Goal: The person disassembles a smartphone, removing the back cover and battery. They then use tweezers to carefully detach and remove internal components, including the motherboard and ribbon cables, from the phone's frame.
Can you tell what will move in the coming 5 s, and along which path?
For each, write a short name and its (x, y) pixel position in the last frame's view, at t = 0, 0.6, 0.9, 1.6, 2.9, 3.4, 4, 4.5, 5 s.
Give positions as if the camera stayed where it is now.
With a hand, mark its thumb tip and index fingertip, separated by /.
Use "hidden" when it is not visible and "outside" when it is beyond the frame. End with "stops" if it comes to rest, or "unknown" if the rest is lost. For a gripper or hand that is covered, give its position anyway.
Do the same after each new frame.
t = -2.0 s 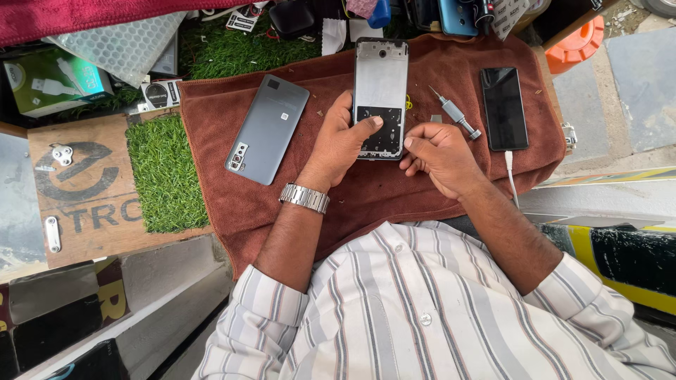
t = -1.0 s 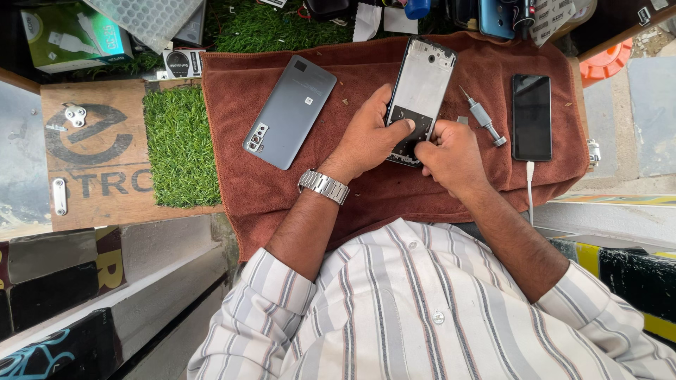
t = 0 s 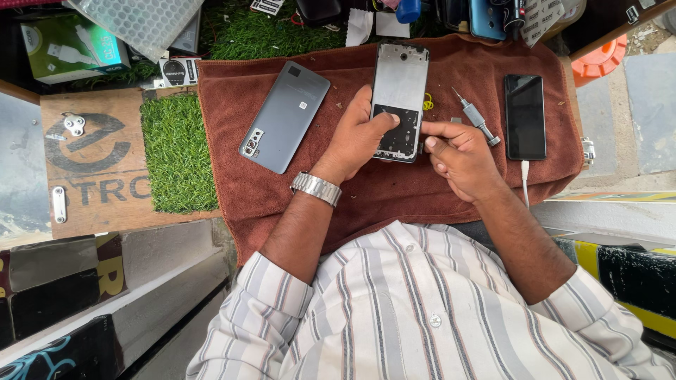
phone chassis with circuit board: (399, 102) (395, 101) (393, 102) (394, 101) (414, 106) (399, 104) (386, 107) (380, 118) (376, 119)
phone midframe housing: (399, 101) (395, 100) (393, 101) (394, 100) (420, 103) (400, 103) (388, 106) (382, 117) (385, 112)
left hand: (392, 119)/(393, 101) (401, 122)/(390, 95) (400, 121)/(387, 94) (399, 120)/(391, 93) (400, 89)/(440, 100) (399, 101)/(400, 68) (375, 83)/(357, 51) (363, 87)/(357, 56) (369, 90)/(364, 56)
right hand: (429, 140)/(415, 127) (427, 141)/(418, 123) (429, 139)/(416, 123) (431, 140)/(419, 128) (440, 108)/(418, 105) (403, 167)/(405, 120) (406, 172)/(393, 127) (406, 176)/(390, 134) (406, 171)/(395, 125)

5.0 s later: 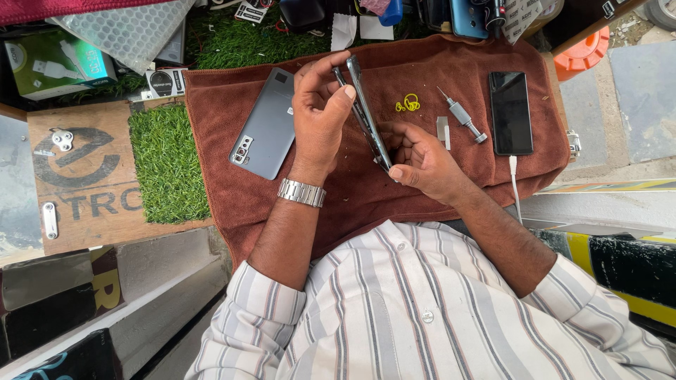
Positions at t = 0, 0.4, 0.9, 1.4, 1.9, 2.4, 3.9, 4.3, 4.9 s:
phone chassis with circuit board: (361, 120) (355, 123) (356, 129) (361, 133) (351, 138) (288, 150) (297, 134) (307, 141) (312, 147)
phone midframe housing: (370, 113) (367, 112) (373, 112) (376, 109) (398, 99) (416, 89) (381, 76) (383, 66) (370, 84)
white battery with yellow edges: hidden hidden hidden hidden (352, 136) (287, 141) (293, 126) (306, 134) (312, 142)
left hand: (352, 92)/(346, 59) (348, 88)/(334, 76) (356, 87)/(335, 85) (367, 86)/(336, 89) (343, 109)/(339, 75) (298, 78)/(314, 72) (216, 54)/(283, 33) (219, 54)/(302, 42) (234, 54)/(318, 47)
right hand: (393, 171)/(382, 125) (394, 164)/(381, 129) (402, 168)/(384, 137) (397, 165)/(383, 143) (429, 137)/(393, 133) (460, 112)/(406, 115) (335, 137)/(335, 113) (362, 110)/(369, 102) (432, 45)/(441, 29)

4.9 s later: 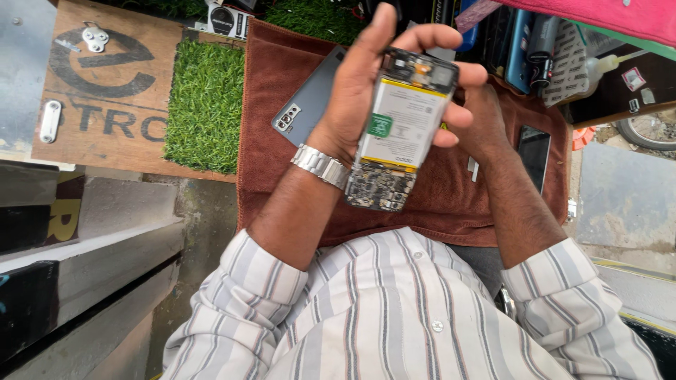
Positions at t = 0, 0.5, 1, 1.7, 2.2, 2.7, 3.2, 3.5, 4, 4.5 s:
phone chassis with circuit board: (401, 130) (450, 184) (457, 177) (445, 162) (420, 155) (417, 155) (416, 154) (416, 157) (423, 169) (420, 168)
phone midframe housing: (433, 95) (417, 104) (394, 107) (338, 106) stops
white battery with yellow edges: (404, 125) (457, 177) (463, 169) (446, 154) (424, 144) (421, 146) (421, 146) (418, 145) (427, 147) (429, 146)
left hand: (371, 12)/(451, 36) (492, 102)/(520, 130) (474, 78)/(522, 110) (441, 77)/(481, 92) (431, 87)/(443, 102) (424, 85)/(439, 102) (424, 85)/(439, 103) (423, 82)/(442, 102) (446, 99)/(444, 108) (451, 107)/(445, 120)
right hand: (505, 79)/(519, 66) (448, 92)/(454, 73) (444, 93)/(439, 84) (479, 123)/(479, 116) (429, 180)/(438, 173) (426, 187)/(429, 182) (426, 184)/(428, 179) (421, 176)/(427, 144) (429, 158)/(436, 138) (429, 155)/(427, 179)

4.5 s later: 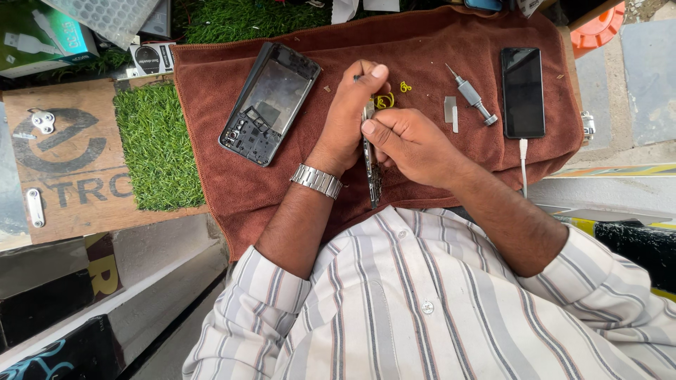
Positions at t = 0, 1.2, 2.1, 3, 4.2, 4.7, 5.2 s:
phone chassis with circuit board: (370, 142) (369, 142) (358, 142) (355, 136) (356, 142) (335, 148) (335, 148)
white battery with yellow edges: (369, 118) (369, 128) (376, 132) (400, 120) (433, 127) (420, 156) (417, 169)
left hand: (376, 68)/(381, 82) (377, 90)/(366, 90) (365, 95)/(361, 92) (336, 87)/(354, 68) (375, 86)/(375, 57) (346, 78)/(334, 62) (345, 77)/(353, 41)
right hand: (369, 128)/(378, 153) (383, 123)/(384, 145) (391, 120)/(397, 142) (403, 114)/(392, 91) (430, 123)/(427, 106) (405, 129)/(408, 119) (385, 132)/(383, 104)

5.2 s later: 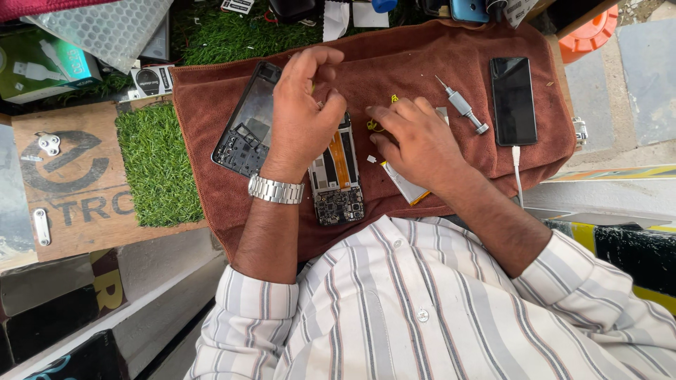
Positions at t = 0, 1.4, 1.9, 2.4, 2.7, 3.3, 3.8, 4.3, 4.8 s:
white battery with yellow edges: (410, 177) (412, 166) (427, 149) (421, 124) (421, 126) (437, 149) (435, 151) (443, 152) (440, 149)
yellow rubber band: (374, 125) (387, 116) (422, 114) stops
left hand: (334, 91)/(340, 58) (395, 122)/(402, 76) (422, 140)/(428, 119) (409, 111)/(412, 87) (409, 111)/(413, 89) (420, 146)/(421, 131) (431, 137)/(435, 134) (431, 137)/(430, 135) (435, 140)/(433, 129)
right hand: (377, 142)/(374, 116) (402, 193)/(419, 135) (405, 167)/(439, 119) (448, 137)/(438, 129) (444, 139)/(436, 130) (463, 132)/(453, 125) (440, 143)/(435, 134) (441, 147)/(443, 144) (443, 139)/(441, 135)

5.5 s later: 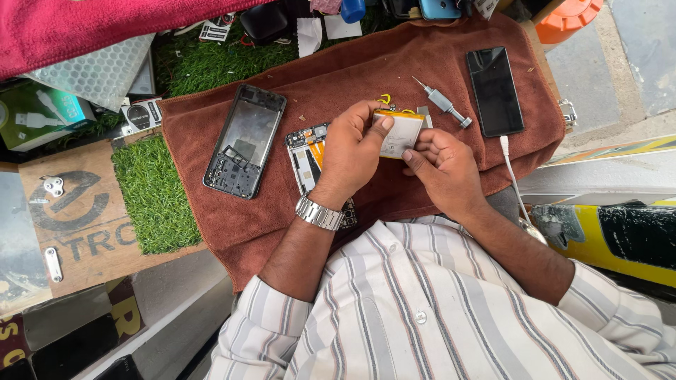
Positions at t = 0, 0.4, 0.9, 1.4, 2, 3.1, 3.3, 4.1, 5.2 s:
phone chassis with circuit board: (315, 171) (315, 171) (315, 171) (315, 171) (315, 171) (295, 160) (310, 146) (351, 171) (351, 151)
white battery with yellow edges: (397, 135) (392, 133) (342, 123) (118, 194) (129, 191) stops
left hand: (390, 119)/(391, 112) (383, 115)/(382, 117) (331, 105)/(331, 101) (91, 172)/(93, 165) (228, 162)/(180, 148) (311, 211)/(262, 152) (321, 199)/(278, 136) (319, 194)/(324, 136) (318, 163)/(321, 149)
right hand: (407, 154)/(405, 143) (400, 148)/(402, 145) (399, 142)/(396, 148) (394, 146)/(393, 151) (390, 149)/(390, 151) (353, 180)/(353, 173) (371, 151)/(371, 143) unknown

